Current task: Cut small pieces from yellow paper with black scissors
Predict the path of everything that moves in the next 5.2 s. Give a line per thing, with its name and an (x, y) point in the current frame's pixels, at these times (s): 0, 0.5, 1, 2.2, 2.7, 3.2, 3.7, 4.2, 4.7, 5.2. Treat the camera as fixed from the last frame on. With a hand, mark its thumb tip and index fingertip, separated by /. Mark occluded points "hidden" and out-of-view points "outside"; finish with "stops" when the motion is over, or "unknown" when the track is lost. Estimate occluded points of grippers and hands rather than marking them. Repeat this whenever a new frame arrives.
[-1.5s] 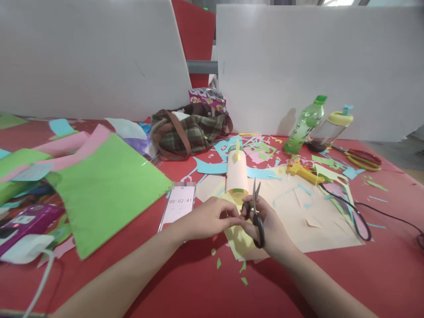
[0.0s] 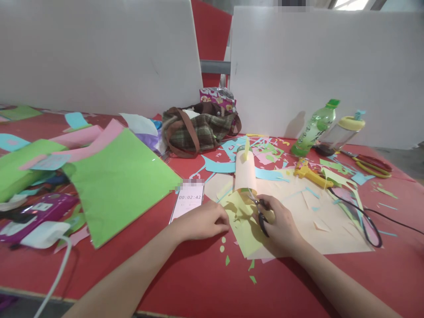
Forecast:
black scissors: (260, 210) (252, 214) (272, 214) (270, 219) (266, 222) (268, 215) (265, 217) (267, 219) (252, 230) (254, 229)
yellow paper scrap with scalloped cutouts: (237, 208) (238, 208) (242, 208) (246, 206) (245, 206) (248, 204) (247, 207) (238, 199) (228, 189) (235, 197)
left hand: (228, 229)/(228, 237) (233, 220)/(238, 230) (236, 210)/(243, 215) (246, 216)/(239, 213) (251, 217)/(250, 215) (253, 217)/(248, 222) (253, 223)/(251, 227) (242, 206)/(240, 214) (232, 198)/(235, 210) (242, 206)/(244, 218)
right hand: (259, 214)/(257, 200) (258, 217)/(250, 203) (265, 210)/(269, 197) (257, 218)/(264, 203) (253, 222)/(261, 206) (254, 220)/(261, 205) (252, 221)/(259, 207) (257, 225)/(256, 211) (250, 243)/(246, 237) (247, 234)/(244, 230)

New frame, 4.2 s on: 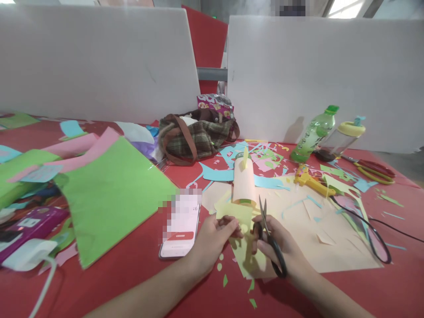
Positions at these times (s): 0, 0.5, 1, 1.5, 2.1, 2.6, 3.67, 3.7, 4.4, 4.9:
black scissors: (268, 235) (252, 247) (253, 245) (252, 244) (252, 246) (250, 250) (250, 252) (250, 253) (249, 256) (260, 237)
yellow paper scrap with scalloped cutouts: (235, 216) (227, 206) (234, 214) (234, 213) (235, 214) (235, 215) (241, 216) (241, 217) (236, 221) (238, 225)
left hand: (240, 220)/(239, 228) (230, 212)/(233, 225) (240, 220)/(243, 234) (241, 220)/(242, 234) (240, 221)/(239, 235) (234, 225)/(231, 229) (226, 224)/(223, 236) (225, 225)/(222, 237) (227, 228)/(221, 236) (239, 217)/(235, 219)
right hand: (257, 242)/(256, 226) (249, 264)/(246, 254) (246, 252)/(243, 246) (243, 253)/(240, 243) (243, 259)/(243, 250) (242, 267)/(242, 253) (245, 278)/(242, 263) (244, 279)/(242, 264) (246, 283)/(243, 264) (256, 250)/(251, 240)

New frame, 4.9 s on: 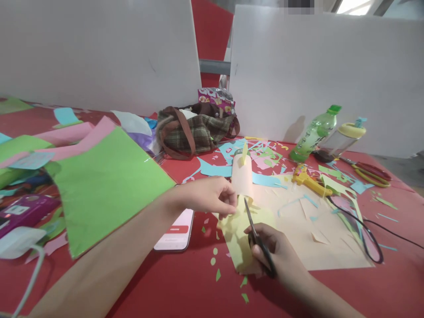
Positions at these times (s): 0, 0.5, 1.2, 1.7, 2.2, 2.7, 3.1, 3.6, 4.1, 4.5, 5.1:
black scissors: (255, 233) (282, 227) (285, 223) (282, 223) (279, 224) (276, 226) (264, 231) stops
yellow paper scrap with scalloped cutouts: (234, 221) (224, 294) stops
small yellow paper piece: hidden (262, 225) (264, 224) (261, 227) (261, 227) (260, 211) (257, 199) (259, 206) stops
left hand: (235, 212)/(231, 215) (264, 224)/(258, 228) (264, 229)/(259, 235) (258, 223)/(256, 232) (260, 228)/(254, 238) (259, 220)/(254, 229) (254, 199)/(252, 209) (254, 208)/(257, 218) (255, 209)/(255, 219) (257, 210)/(255, 222) (260, 210)/(256, 224)
right hand: (250, 246)/(246, 236) (262, 227)/(271, 212) (266, 223)/(275, 210) (263, 224)/(272, 210) (262, 227)/(269, 212) (262, 231)/(264, 213) (270, 251)/(252, 217) (270, 240)/(255, 214) (271, 241)/(255, 218) (273, 243)/(253, 221) (270, 244)/(253, 225)

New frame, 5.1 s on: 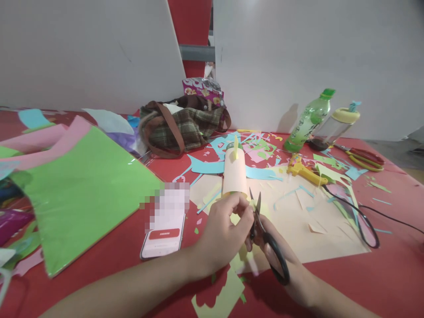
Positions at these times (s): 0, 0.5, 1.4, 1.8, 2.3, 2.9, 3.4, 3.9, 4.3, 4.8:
black scissors: (259, 229) (260, 230) (260, 228) (257, 229) (254, 233) (258, 228) (276, 221) (278, 220) stops
small yellow paper piece: (252, 204) (252, 205) (254, 204) (252, 205) (247, 205) (248, 202) (257, 224) stops
left hand: (253, 207)/(249, 223) (252, 209)/(250, 224) (249, 208)/(253, 219) (247, 208)/(250, 220) (242, 209)/(240, 221) (245, 210)/(241, 222) (250, 227)/(249, 237) (252, 232)/(248, 239) (255, 228)/(252, 237) (255, 233)/(252, 241)
right hand: (265, 244)/(247, 224) (264, 243)/(246, 219) (268, 244)/(247, 221) (265, 245)/(245, 222) (259, 249)/(242, 225) (263, 248)/(247, 218) (257, 224)/(262, 207) (258, 225)/(265, 207) (260, 223)/(266, 206) (261, 223)/(266, 206)

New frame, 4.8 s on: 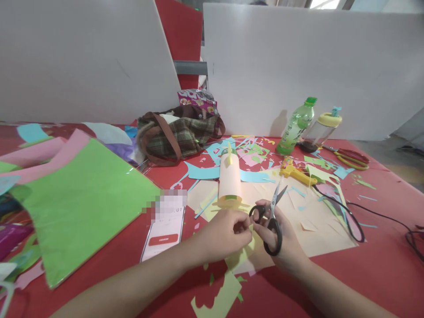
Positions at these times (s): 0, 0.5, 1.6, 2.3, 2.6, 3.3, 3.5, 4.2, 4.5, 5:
black scissors: (270, 217) (264, 223) (253, 229) (253, 224) (251, 226) stops
small yellow paper piece: (252, 226) (249, 230) (243, 203) (243, 200) (245, 204) stops
left hand: (248, 233)/(245, 240) (246, 232)/(242, 243) (241, 206)/(245, 217) (241, 205)/(244, 217) (242, 206)/(242, 220) (240, 207)/(243, 221) (241, 206)/(244, 221) (241, 209)/(242, 222) stops
right hand: (253, 223)/(259, 207) (247, 231)/(251, 211) (254, 244)/(241, 216) (255, 240)/(241, 217) (254, 241)/(239, 223) (251, 240)/(238, 221) (250, 238)/(239, 222) (251, 241)/(240, 228) stops

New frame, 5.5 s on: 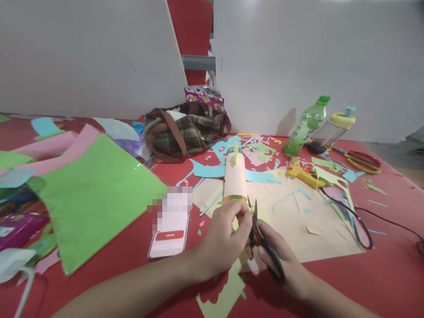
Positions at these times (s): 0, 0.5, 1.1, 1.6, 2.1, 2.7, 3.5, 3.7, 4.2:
black scissors: (257, 231) (256, 231) (255, 230) (254, 229) (252, 232) (248, 231) (270, 230) (270, 230) (276, 222)
small yellow paper piece: (251, 209) (250, 209) (250, 208) (249, 207) (244, 207) (240, 206) (250, 240) (250, 241) (257, 226)
left hand: (249, 213)/(245, 228) (248, 213)/(244, 229) (247, 212)/(245, 226) (245, 211)/(242, 224) (239, 210)/(237, 223) (236, 212)/(231, 222) (240, 243)/(240, 253) (241, 244)/(240, 253) (255, 231)/(249, 242)
right hand: (261, 246)/(247, 236) (260, 247)/(251, 243) (259, 247)/(246, 231) (257, 246)/(243, 229) (253, 247)/(241, 230) (248, 249)/(239, 233) (250, 240)/(255, 218) (249, 242)/(254, 220) (257, 227)/(265, 211)

